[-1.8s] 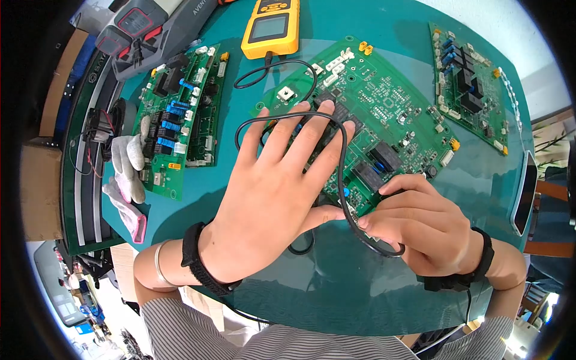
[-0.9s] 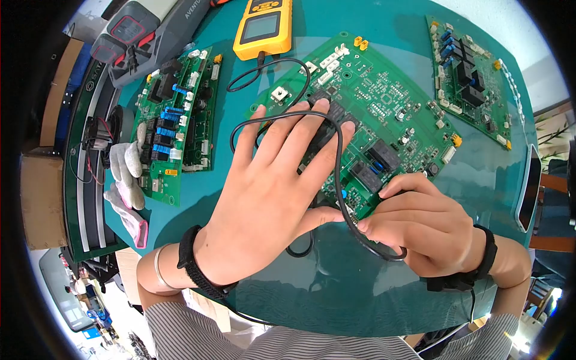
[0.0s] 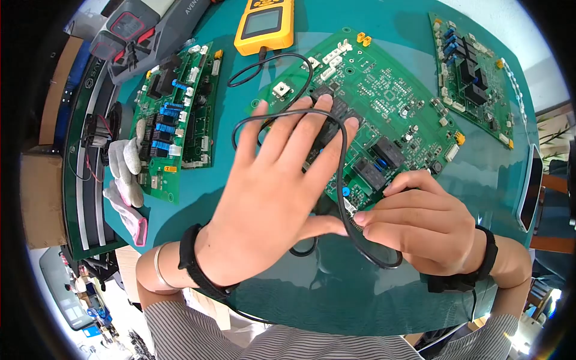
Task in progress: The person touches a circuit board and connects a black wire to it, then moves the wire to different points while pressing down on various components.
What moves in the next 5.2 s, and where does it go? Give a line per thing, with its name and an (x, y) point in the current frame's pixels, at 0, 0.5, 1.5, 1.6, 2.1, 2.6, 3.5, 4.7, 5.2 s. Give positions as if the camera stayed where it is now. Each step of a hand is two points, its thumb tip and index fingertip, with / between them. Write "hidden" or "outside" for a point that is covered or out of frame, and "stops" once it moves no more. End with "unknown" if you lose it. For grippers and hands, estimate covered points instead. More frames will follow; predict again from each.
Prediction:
right hand: (376, 241)/(373, 228) (377, 237)/(373, 230) (381, 238)/(374, 231) (379, 241)/(374, 230) (378, 243)/(374, 230) (378, 243)/(375, 231) (385, 228)/(373, 232) stops

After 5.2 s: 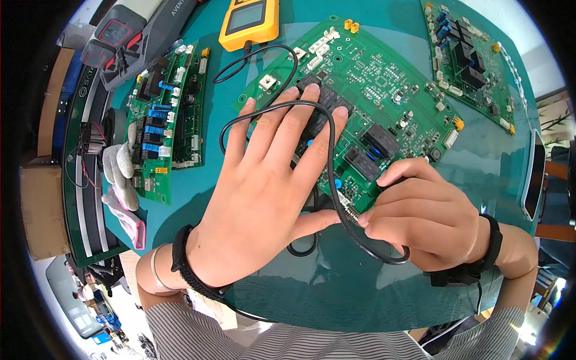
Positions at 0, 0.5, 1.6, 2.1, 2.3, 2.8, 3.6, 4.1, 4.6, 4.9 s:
black probe cable: (332, 123) (331, 123) (334, 124) (343, 120) (345, 121) (346, 119) (350, 117) stops
right hand: (384, 223)/(371, 229) (376, 228)/(371, 228) (365, 241)/(372, 232) (368, 241)/(377, 230) (368, 240)/(376, 228) stops

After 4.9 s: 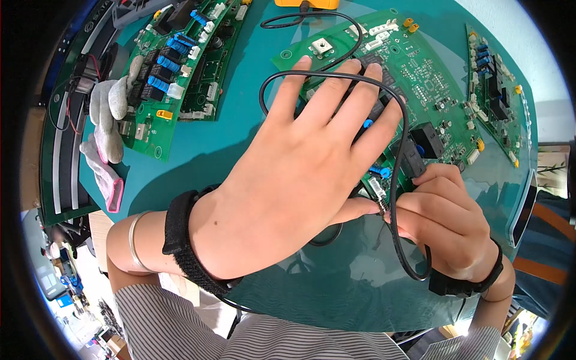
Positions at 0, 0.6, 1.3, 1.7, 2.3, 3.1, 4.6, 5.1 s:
large green circuit board: (394, 102) (394, 102) (394, 102) (394, 102) (394, 102) (394, 102) (366, 100) (366, 100)
black probe cable: (403, 107) (412, 110) (378, 147) (381, 122) (427, 156) (396, 150) (377, 116) (375, 116)
left hand: (369, 211)/(393, 100) (353, 207)/(396, 100) (355, 206)/(400, 106) (356, 207)/(401, 103) (387, 216)/(408, 198) (371, 227)/(388, 211) (363, 201)/(415, 146) (362, 201)/(413, 148)
right hand: (390, 232)/(398, 215) (400, 240)/(408, 218) (410, 225)/(406, 218) (419, 220)/(418, 213) (422, 223)/(435, 210) (410, 231)/(418, 219) (419, 233)/(419, 222) (414, 232)/(419, 218)

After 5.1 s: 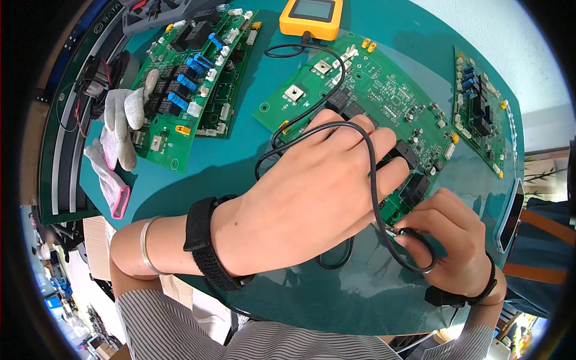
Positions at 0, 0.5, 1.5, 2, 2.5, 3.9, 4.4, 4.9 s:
large green circuit board: (360, 124) (360, 125) (347, 138) (337, 125) (336, 125) (336, 125) (336, 125) (344, 127)
black probe cable: (368, 139) (368, 139) (339, 159) (329, 147) (331, 141) (338, 141) (318, 147) (310, 145)
left hand: (357, 212)/(400, 166) (357, 213)/(401, 165) (343, 237)/(371, 193) (354, 204)/(375, 159) (343, 198)/(366, 157) (345, 200)/(367, 161) (328, 203)/(363, 139) (314, 202)/(356, 142)
right hand: (403, 239)/(406, 226) (404, 240)/(405, 222) (419, 236)/(416, 220) (426, 220)/(421, 212) (420, 221)/(416, 211) (417, 234)/(410, 219) (421, 220)/(420, 208) (428, 220)/(431, 210)

